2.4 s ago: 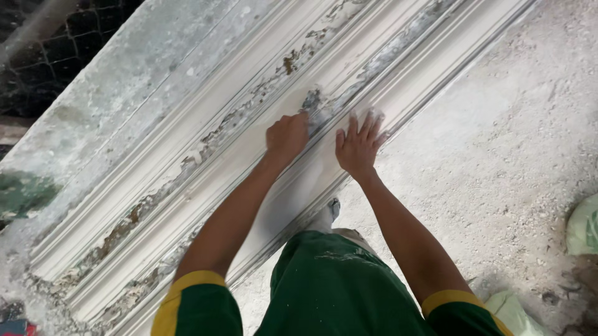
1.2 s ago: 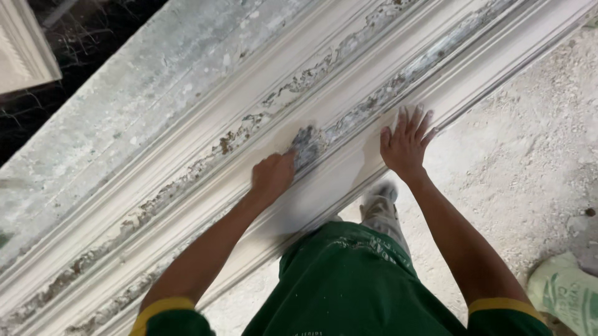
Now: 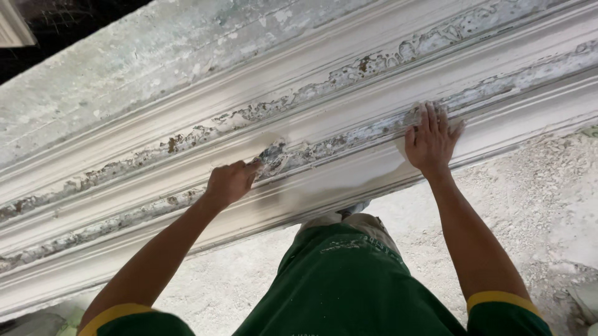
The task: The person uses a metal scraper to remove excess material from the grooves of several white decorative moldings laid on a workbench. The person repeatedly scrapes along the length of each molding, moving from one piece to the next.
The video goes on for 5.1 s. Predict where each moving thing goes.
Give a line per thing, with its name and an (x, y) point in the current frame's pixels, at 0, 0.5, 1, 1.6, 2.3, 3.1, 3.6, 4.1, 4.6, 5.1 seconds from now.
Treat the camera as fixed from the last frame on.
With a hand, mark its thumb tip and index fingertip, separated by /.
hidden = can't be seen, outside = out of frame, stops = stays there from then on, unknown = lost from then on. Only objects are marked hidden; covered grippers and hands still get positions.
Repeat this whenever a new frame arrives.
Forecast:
metal scraper: (263, 160) (290, 151) (347, 133) (394, 116) (410, 122) (417, 126) (463, 109) (493, 101) (521, 91) (545, 85)
left hand: (265, 168)/(271, 160) (284, 165)/(291, 157) (339, 144)/(346, 140) (383, 132)/(390, 125) (401, 135)/(405, 129) (414, 140)/(417, 132) (455, 128)/(461, 114) (491, 115)/(490, 107) (518, 107)/(514, 101) (544, 97)/(540, 93)
right hand: (410, 126)/(423, 103) (400, 130)/(416, 109) (402, 130)/(424, 109) (415, 132)/(436, 115) (557, 81)/(574, 65) (546, 88)/(562, 73) (536, 95)/(550, 78) outside outside outside

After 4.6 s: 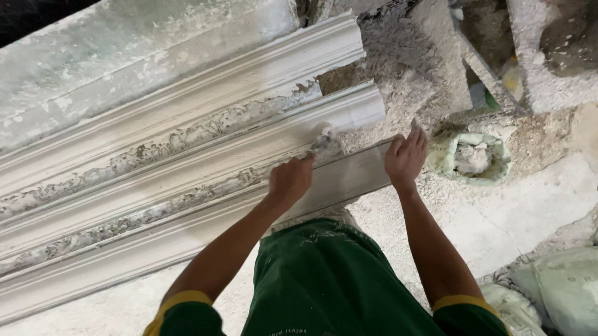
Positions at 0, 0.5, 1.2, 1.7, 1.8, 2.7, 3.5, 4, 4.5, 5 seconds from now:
metal scraper: (316, 149) (337, 144) (359, 134) (339, 49) (315, 31) (204, 66) (161, 288) outside outside outside
left hand: (309, 168)/(313, 159) (334, 158)/(337, 151) (367, 145)/(370, 140) (337, 59)/(333, 35) (309, 48)/(308, 26) (195, 91)/(196, 70) (176, 301)/(159, 295) outside outside outside
right hand: (400, 132)/(415, 115) (403, 132)/(417, 117) (404, 129)/(417, 114) (403, 128)/(417, 113) (401, 128)/(415, 114) (387, 146)/(395, 132) (232, 198)/(237, 191) outside/(41, 329) outside outside

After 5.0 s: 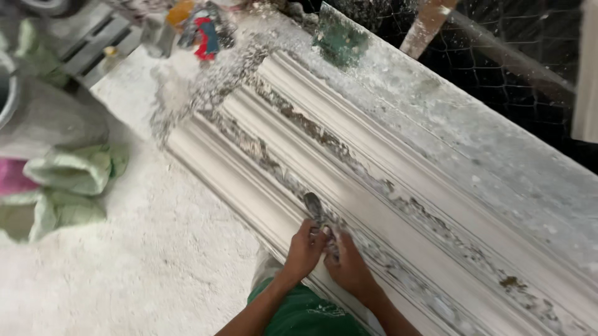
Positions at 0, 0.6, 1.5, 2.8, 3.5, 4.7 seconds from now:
metal scraper: (319, 218) (291, 112) (306, 95) (303, 91) (312, 89) (468, 193)
left hand: (324, 233)/(319, 227) (284, 120)/(286, 121) (291, 101)/(295, 91) (288, 84)/(302, 87) (300, 83)/(315, 89) (472, 199)/(471, 196)
right hand: (326, 251)/(331, 223) (278, 144)/(295, 123) (317, 107)/(318, 97) (403, 201)/(426, 201) (437, 221)/(469, 244) (480, 279)/(492, 283)

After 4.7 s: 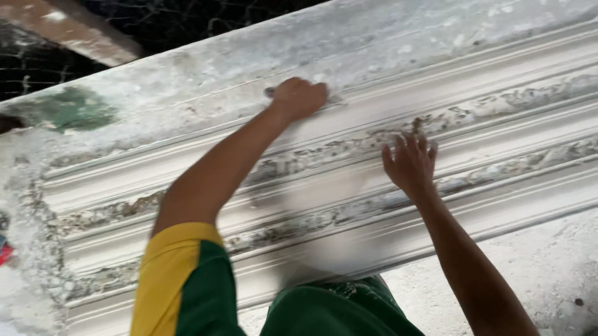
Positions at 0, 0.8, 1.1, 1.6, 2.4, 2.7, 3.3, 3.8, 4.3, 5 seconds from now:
metal scraper: (310, 96) (378, 79) (527, 32) (531, 24) outside outside outside outside outside outside
left hand: (317, 98)/(315, 95) (378, 83)/(380, 82) (536, 32)/(531, 34) (533, 31)/(527, 30) outside outside outside outside outside outside
right hand: (385, 144)/(396, 133) (458, 130)/(462, 121) (554, 122)/(557, 112) outside outside outside outside outside outside outside

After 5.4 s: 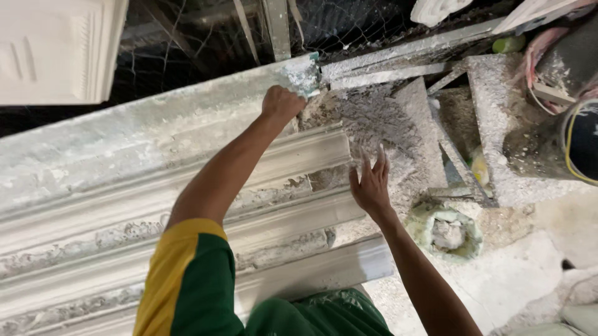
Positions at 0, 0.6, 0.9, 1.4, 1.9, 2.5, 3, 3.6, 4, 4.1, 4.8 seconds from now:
metal scraper: (301, 95) (229, 251) (185, 319) outside outside outside outside outside outside stops
left hand: (285, 107)/(299, 102) (235, 269)/(224, 261) outside/(182, 328) outside outside outside outside outside outside outside outside
right hand: (348, 164)/(360, 140) (311, 226)/(315, 201) (311, 214)/(320, 188) outside/(122, 335) outside outside outside outside outside outside outside

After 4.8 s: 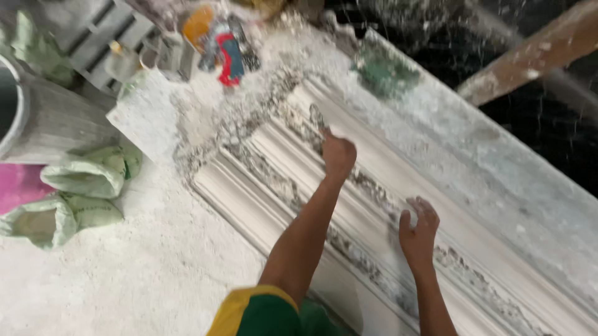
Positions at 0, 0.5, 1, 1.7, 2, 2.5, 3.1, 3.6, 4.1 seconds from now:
metal scraper: (320, 125) (304, 111) (258, 153) (224, 208) (225, 207) (226, 206) (204, 216) (294, 154) (312, 127)
left hand: (336, 129)/(310, 115) (318, 114)/(296, 106) (262, 171)/(255, 161) (236, 210)/(234, 214) (225, 213)/(226, 220) (232, 209)/(229, 213) (190, 230)/(192, 224) (275, 166)/(287, 155) (292, 125)/(303, 128)
right hand: (404, 212)/(409, 200) (398, 203)/(400, 192) (376, 209)/(374, 203) (264, 240)/(260, 236) (282, 235)/(273, 230) (305, 257)/(299, 251) (309, 288)/(306, 286) (365, 267)/(368, 260) (367, 266)/(392, 262)

